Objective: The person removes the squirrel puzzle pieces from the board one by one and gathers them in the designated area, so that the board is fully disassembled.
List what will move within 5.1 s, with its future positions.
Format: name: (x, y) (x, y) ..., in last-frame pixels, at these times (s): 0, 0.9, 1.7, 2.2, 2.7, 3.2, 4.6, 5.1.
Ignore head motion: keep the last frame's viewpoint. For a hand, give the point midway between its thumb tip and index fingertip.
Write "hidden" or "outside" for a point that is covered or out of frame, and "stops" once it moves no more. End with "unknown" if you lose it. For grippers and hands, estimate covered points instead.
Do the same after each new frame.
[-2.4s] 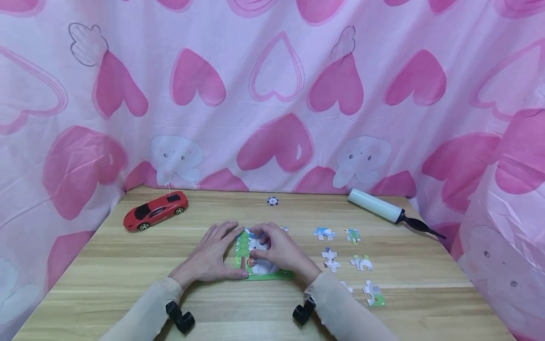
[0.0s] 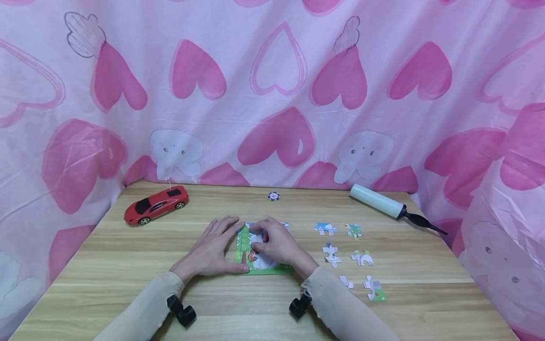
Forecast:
green treetop and sky corner puzzle piece: (245, 230) (246, 229) (245, 229) (246, 230) (251, 230) (260, 226) (310, 211) (305, 222)
right hand: (250, 239) (252, 231) (249, 236) (252, 235) (258, 235) (262, 227) (313, 211) (306, 221)

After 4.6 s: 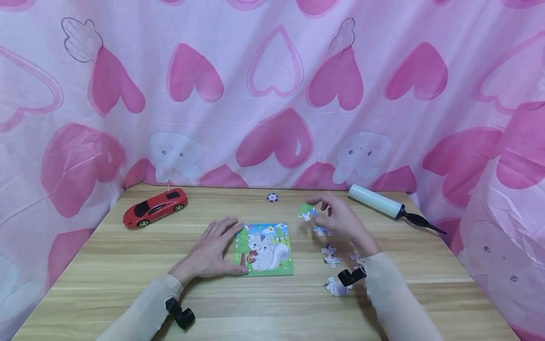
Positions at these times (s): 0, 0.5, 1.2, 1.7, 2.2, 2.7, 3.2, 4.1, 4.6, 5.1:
green treetop and sky corner puzzle piece: (307, 212) (303, 223) (298, 229) stops
right hand: (311, 212) (304, 222) (300, 220) (300, 222) (286, 220) (262, 228) (248, 245) (246, 250) stops

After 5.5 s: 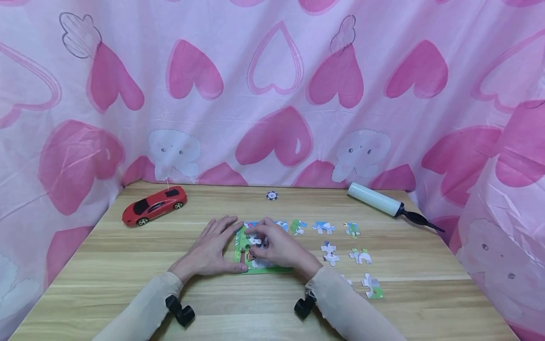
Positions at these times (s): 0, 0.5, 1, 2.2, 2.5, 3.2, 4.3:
green tree and squirrel edge puzzle piece: (251, 241) (262, 230) (276, 212) (307, 235) (306, 244) (306, 248) (306, 249)
right hand: (246, 243) (253, 232) (274, 214) (308, 239) (304, 248) (304, 252) (295, 239)

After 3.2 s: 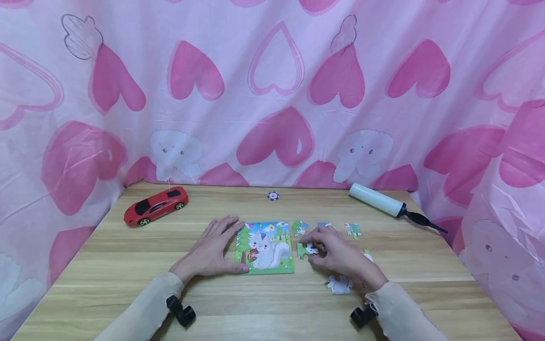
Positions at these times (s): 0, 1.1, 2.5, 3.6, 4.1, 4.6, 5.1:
right hand: (305, 253) (296, 240) (256, 239) (248, 261) stops

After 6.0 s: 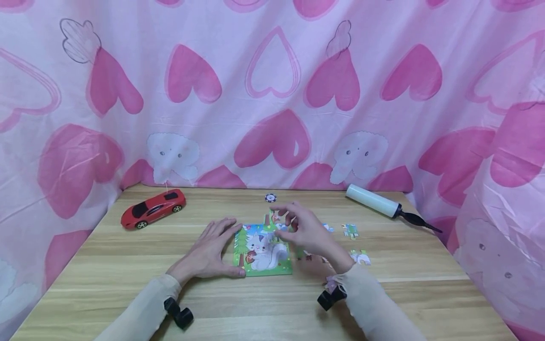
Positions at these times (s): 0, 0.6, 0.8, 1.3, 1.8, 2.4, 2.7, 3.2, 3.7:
tree trunk and grass corner puzzle piece: (280, 220) (308, 214) (311, 220) (311, 241) (305, 270) (307, 278) stops
right hand: (273, 223) (308, 216) (312, 222) (313, 244) (308, 272) (307, 280) (307, 280) (308, 278) (308, 274)

